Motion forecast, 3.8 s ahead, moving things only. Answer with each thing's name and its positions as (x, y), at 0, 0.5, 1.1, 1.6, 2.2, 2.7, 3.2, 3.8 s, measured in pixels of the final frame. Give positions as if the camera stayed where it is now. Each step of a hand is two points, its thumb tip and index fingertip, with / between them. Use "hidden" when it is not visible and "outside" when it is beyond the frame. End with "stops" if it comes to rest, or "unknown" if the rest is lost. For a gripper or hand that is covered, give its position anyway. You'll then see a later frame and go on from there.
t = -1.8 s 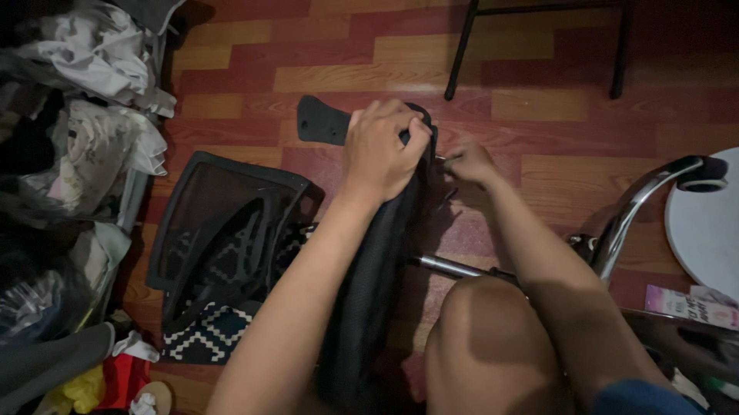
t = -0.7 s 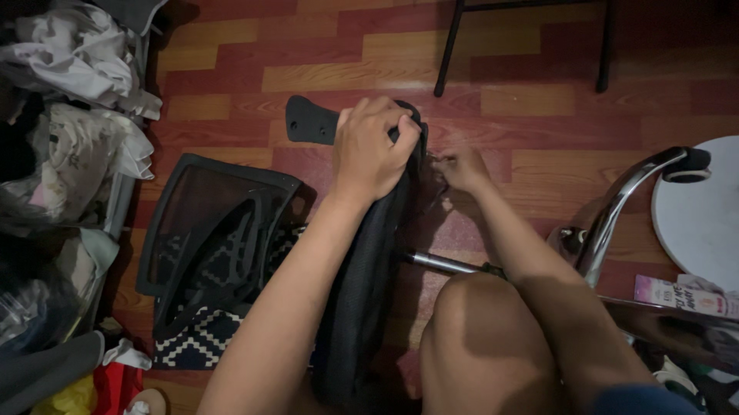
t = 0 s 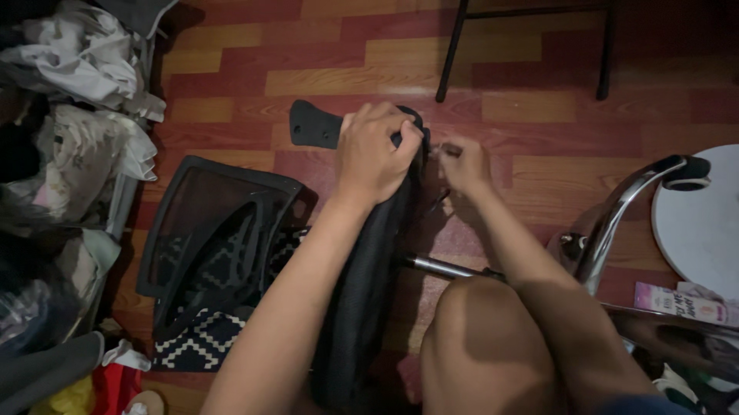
small metal hex key: (440, 150) (437, 162) (438, 149) (439, 167) (437, 163) (439, 152) (437, 170) (437, 165)
right hand: (437, 151)/(438, 144) (437, 172)/(436, 160) (442, 142)/(440, 134) (440, 169)/(434, 166) (438, 161)/(435, 161) (443, 162)/(444, 152) (432, 168)/(433, 173) (442, 162)/(433, 163)

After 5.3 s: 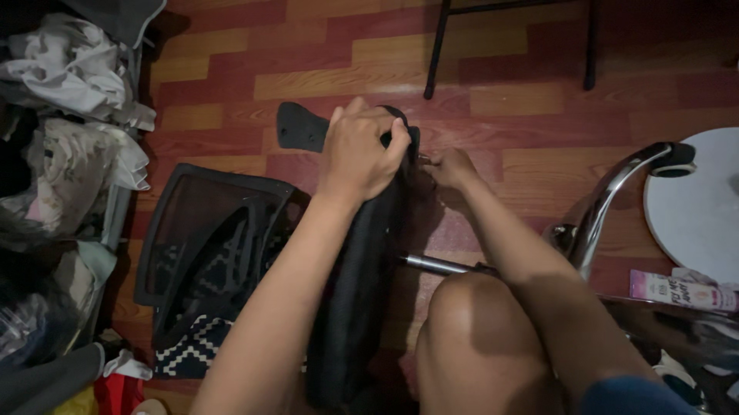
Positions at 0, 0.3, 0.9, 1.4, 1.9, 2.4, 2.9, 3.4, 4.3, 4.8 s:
black office chair seat with chrome base: (356, 274) (357, 276) (359, 276) (361, 275) (356, 272) (359, 276) (360, 275) (358, 275) (379, 245) (379, 245)
small metal hex key: (427, 160) (429, 144) (429, 160) (434, 156) (432, 152) (433, 161) (433, 157) (436, 157) (519, 174) (566, 194)
small silver screw: hidden hidden hidden hidden hidden hidden hidden hidden (511, 171) (563, 190)
left hand: (402, 123)/(396, 134) (405, 123)/(400, 132) (407, 120)/(401, 130) (405, 121)/(398, 131) (408, 120)/(403, 131) (406, 121)/(402, 133) (406, 121)/(401, 134) (408, 121)/(402, 133) (501, 168)/(486, 167) (553, 189)/(540, 191)
right hand: (425, 171)/(429, 171) (433, 138)/(434, 140) (435, 163)/(433, 166) (436, 156)/(434, 152) (436, 155)/(436, 150) (430, 166)/(436, 162) (434, 154)/(432, 157) (443, 153)/(443, 155) (530, 170)/(526, 171) (572, 193)/(561, 191)

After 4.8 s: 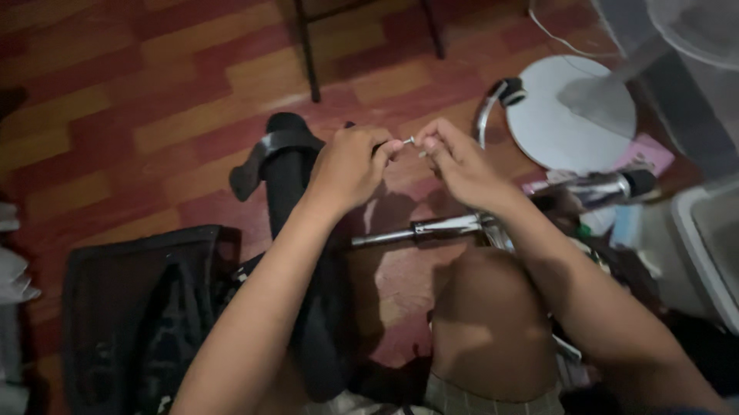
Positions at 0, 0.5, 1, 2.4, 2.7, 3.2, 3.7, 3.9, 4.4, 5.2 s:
black plastic armrest: (277, 143) (277, 143) (277, 143) (284, 118) (272, 101) (182, 96) (7, 286) (39, 303) (111, 329) (99, 318)
small metal hex key: (421, 146) (517, 237) hidden hidden hidden hidden hidden hidden hidden hidden
small silver screw: (408, 142) (512, 215) (480, 212) hidden hidden hidden hidden hidden hidden hidden
left hand: (398, 143)/(394, 149) (513, 217)/(499, 210) (475, 216)/(484, 197) (261, 144)/(245, 120) (226, 109)/(224, 92) (78, 134)/(70, 105) outside outside outside/(35, 398) (128, 376)/(76, 365)
right hand: (424, 144)/(418, 146) (536, 245)/(533, 254) (515, 217)/(514, 212) (302, 155)/(302, 136) (289, 143)/(281, 122) (181, 128)/(139, 87) (73, 272)/(80, 242) (41, 262)/(82, 272) (132, 292)/(156, 286) (140, 271)/(164, 258)

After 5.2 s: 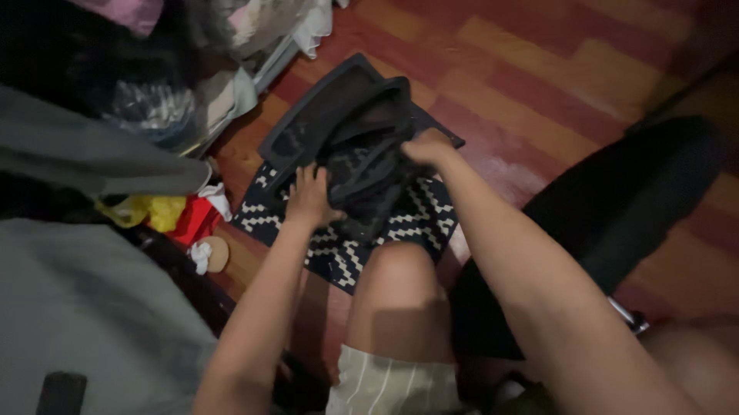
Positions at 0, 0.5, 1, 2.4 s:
black office chair seat with chrome base: (595, 231) (595, 231) (584, 240) (536, 229)
black plastic armrest: (352, 150) (392, 159) stops
left hand: (342, 214)/(326, 171) (575, 266)/(563, 252) (702, 279)/(672, 215) (560, 257)/(539, 215)
right hand: (404, 145)/(419, 150) (594, 171)/(584, 146) outside outside

